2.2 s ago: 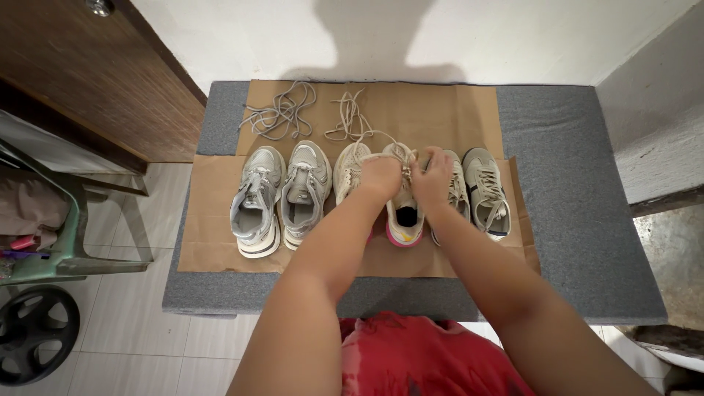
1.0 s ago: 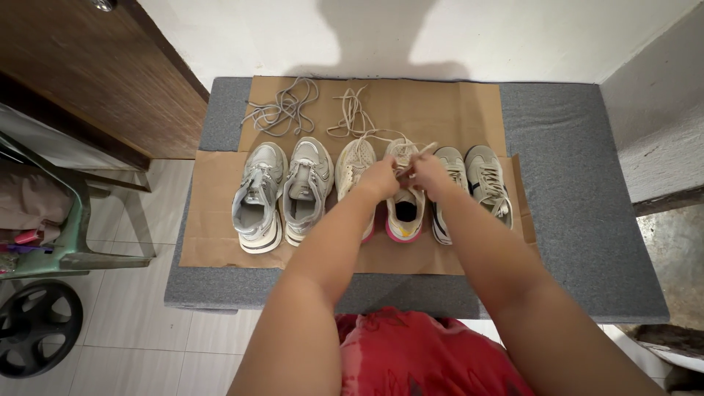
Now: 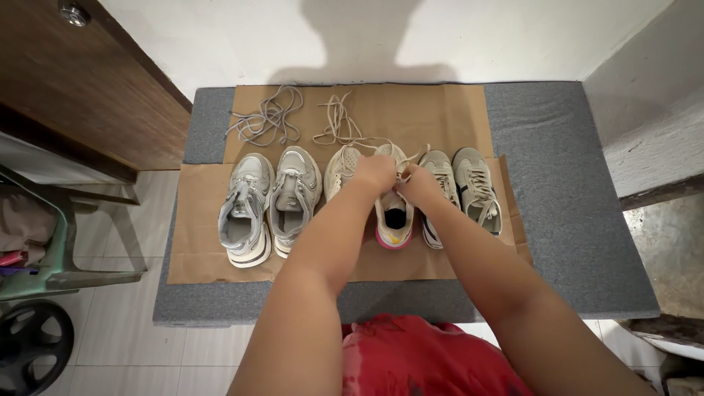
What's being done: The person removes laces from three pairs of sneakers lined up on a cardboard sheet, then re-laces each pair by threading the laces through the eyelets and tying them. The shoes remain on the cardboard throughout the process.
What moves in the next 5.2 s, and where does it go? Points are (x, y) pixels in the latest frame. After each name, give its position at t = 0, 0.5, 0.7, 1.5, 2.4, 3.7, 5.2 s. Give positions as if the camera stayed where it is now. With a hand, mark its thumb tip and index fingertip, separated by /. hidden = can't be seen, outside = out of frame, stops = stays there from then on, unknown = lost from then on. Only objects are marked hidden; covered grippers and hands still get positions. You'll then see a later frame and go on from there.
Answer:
cream shoelace: (400, 164) (396, 159) (402, 156) (384, 166) (375, 118) (392, 172) (406, 157)
left hand: (393, 177)/(393, 176) (390, 157)/(389, 153) (397, 164)/(390, 162) (368, 152)/(363, 150) (354, 56)/(360, 59) (388, 179)/(384, 168) (390, 177)/(387, 175)
right hand: (395, 187)/(405, 177) (399, 187)/(407, 181) (400, 186)/(405, 184) (407, 186)/(410, 188) (398, 184)/(403, 180) (394, 196)/(390, 185) (428, 113)/(421, 120)

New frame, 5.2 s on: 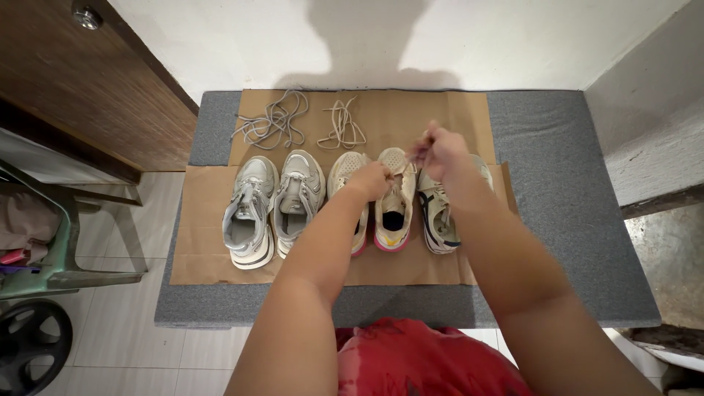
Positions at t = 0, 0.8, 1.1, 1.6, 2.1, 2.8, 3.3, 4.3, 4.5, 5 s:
cream shoelace: (409, 164) (410, 157) (401, 168) (411, 165) (404, 169) (409, 159) (403, 163) (418, 154) (427, 133) (396, 167)
left hand: (393, 183)/(390, 181) (413, 137)/(412, 149) (395, 187)/(389, 172) (385, 193)/(391, 178) (389, 191)/(382, 174) (382, 172)/(387, 169) (383, 146)/(375, 141) (384, 176)/(385, 167) (389, 179)/(387, 174) (384, 120)/(380, 120)
right hand: (432, 121)/(425, 128) (390, 174)/(388, 177) (396, 170)/(393, 169) (421, 155)/(424, 156) (410, 165)/(406, 163) (415, 158)/(421, 149) (400, 200)/(392, 193) (393, 144)/(386, 147) (402, 116)/(393, 114) (390, 186)/(390, 177)

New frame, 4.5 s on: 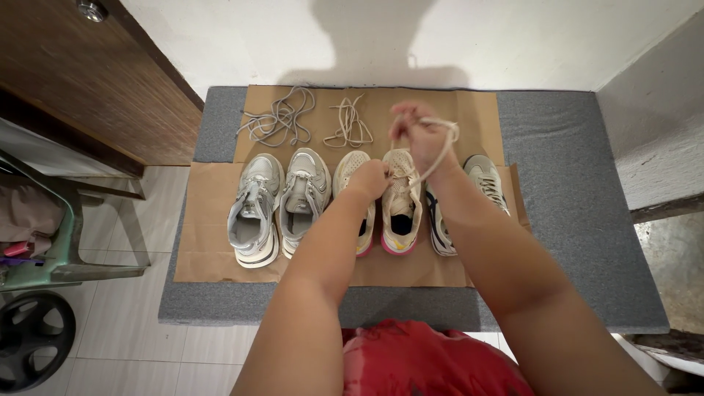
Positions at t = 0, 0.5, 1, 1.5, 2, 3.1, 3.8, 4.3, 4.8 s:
cream shoelace: (431, 134) (399, 168) (388, 167) (389, 174) (389, 165) (420, 147) (421, 154) (430, 151) (425, 161)
left hand: (391, 180)/(389, 175) (387, 120)/(384, 120) (375, 124)/(373, 123) (372, 170)/(372, 173) (360, 146)/(354, 141) (431, 92)/(428, 89) (425, 174)/(423, 163) (416, 184)/(414, 178) (409, 181)/(410, 176)
right hand: (406, 117)/(396, 114) (392, 186)/(392, 177) (392, 181)/(392, 177) (382, 180)/(389, 176) (394, 162)/(399, 162) (398, 207)/(396, 200) (415, 168)/(411, 171) (433, 143)/(429, 143) (436, 151)/(437, 154)

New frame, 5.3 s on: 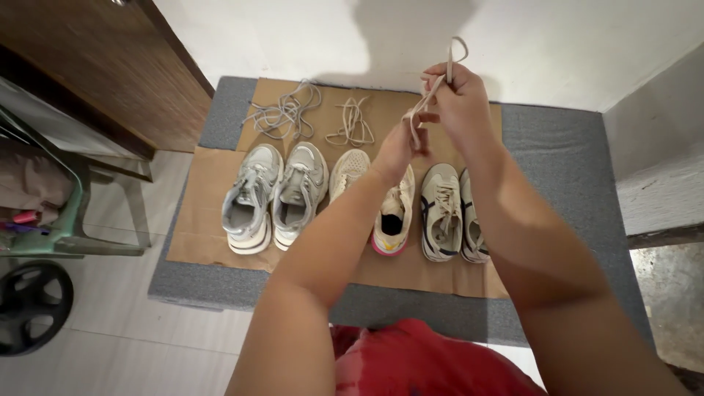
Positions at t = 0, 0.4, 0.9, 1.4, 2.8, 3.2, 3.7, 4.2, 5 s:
cream shoelace: (429, 97) (405, 25) (402, 92) (391, 99) (407, 125) stops
left hand: (409, 118)/(433, 123) (404, 1)/outside (386, 98)/(385, 98) (373, 109)/(375, 102) (453, 218)/(451, 213) (517, 175)/(518, 184) (459, 219)/(464, 213) (465, 214)/(461, 208) (461, 174)/(459, 176)
right hand: (435, 85)/(427, 84) outside (419, 76)/(414, 75) (405, 113)/(401, 105) (465, 228)/(468, 218) (465, 225)/(470, 210) (512, 166)/(512, 160) (467, 223)/(467, 214) (484, 196)/(479, 195)

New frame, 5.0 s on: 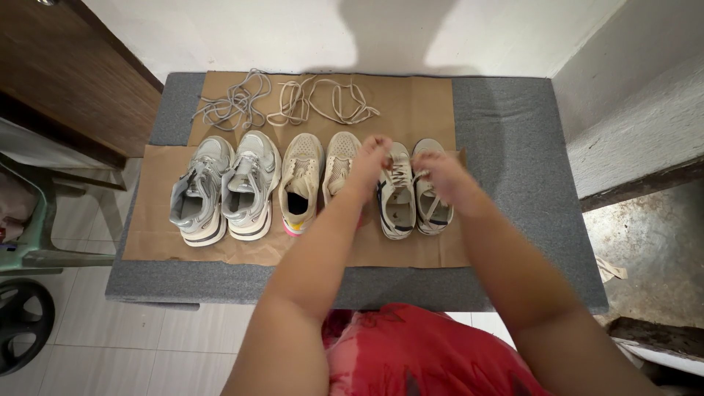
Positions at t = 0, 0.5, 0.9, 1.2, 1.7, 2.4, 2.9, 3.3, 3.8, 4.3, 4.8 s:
beige shoelace of striped sneaker: (399, 175) (397, 183) (402, 177) (397, 172) (389, 174) (406, 189) (399, 183) (396, 176) (391, 173) (395, 179) (403, 177)
left hand: (389, 142)/(390, 144) (365, 169)/(361, 165) (394, 188)/(395, 183) (396, 172)/(392, 172) (366, 139)/(367, 138) (401, 187)/(405, 189) (400, 176)/(398, 175) (397, 153)/(399, 156) (366, 156)/(368, 159) (389, 147)/(391, 152) (414, 150)/(410, 156)
right hand: (416, 161)/(413, 161) (430, 168)/(436, 151) (404, 193)/(407, 180) (412, 190)/(408, 182) (413, 190)/(411, 182) (420, 197)/(418, 199) (408, 195)/(409, 195) (408, 199)/(408, 196) (410, 200)/(409, 195) (404, 196)/(409, 191) (415, 174)/(416, 170)

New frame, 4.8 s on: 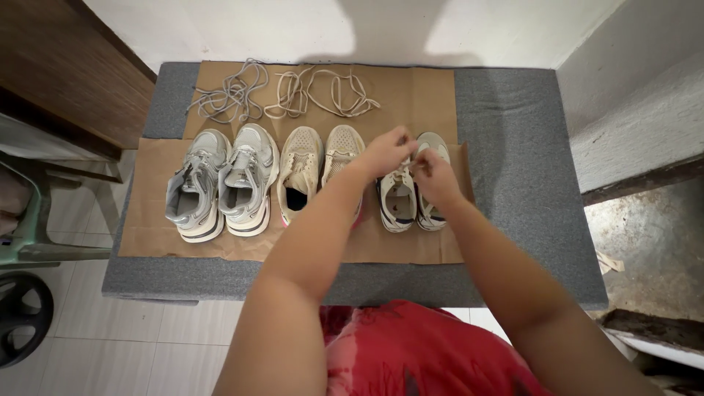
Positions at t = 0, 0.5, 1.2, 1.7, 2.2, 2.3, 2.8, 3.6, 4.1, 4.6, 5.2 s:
beige shoelace of striped sneaker: (404, 171) (400, 170) (399, 171) (404, 159) (411, 169) (408, 170) (404, 161) (397, 184) (392, 180) (384, 164) (392, 182)
left hand: (416, 144)/(412, 149) (391, 176)/(394, 164) (399, 183)/(391, 162) (406, 163)/(401, 159) (410, 177)/(412, 166) (414, 176)/(412, 170) (407, 147)/(410, 148) (394, 172)/(395, 171) (399, 167)/(392, 155) (366, 113)/(363, 119) (394, 169)/(385, 166)
right hand: (416, 168)/(417, 164) (403, 177)/(403, 171) (401, 153)/(400, 144) (413, 157)/(411, 149) (417, 144)/(411, 145) (411, 144)/(404, 133) (411, 152)/(420, 139) (407, 169)/(402, 166) (410, 173)/(403, 167) (409, 176)/(403, 172) (410, 184)/(401, 183)

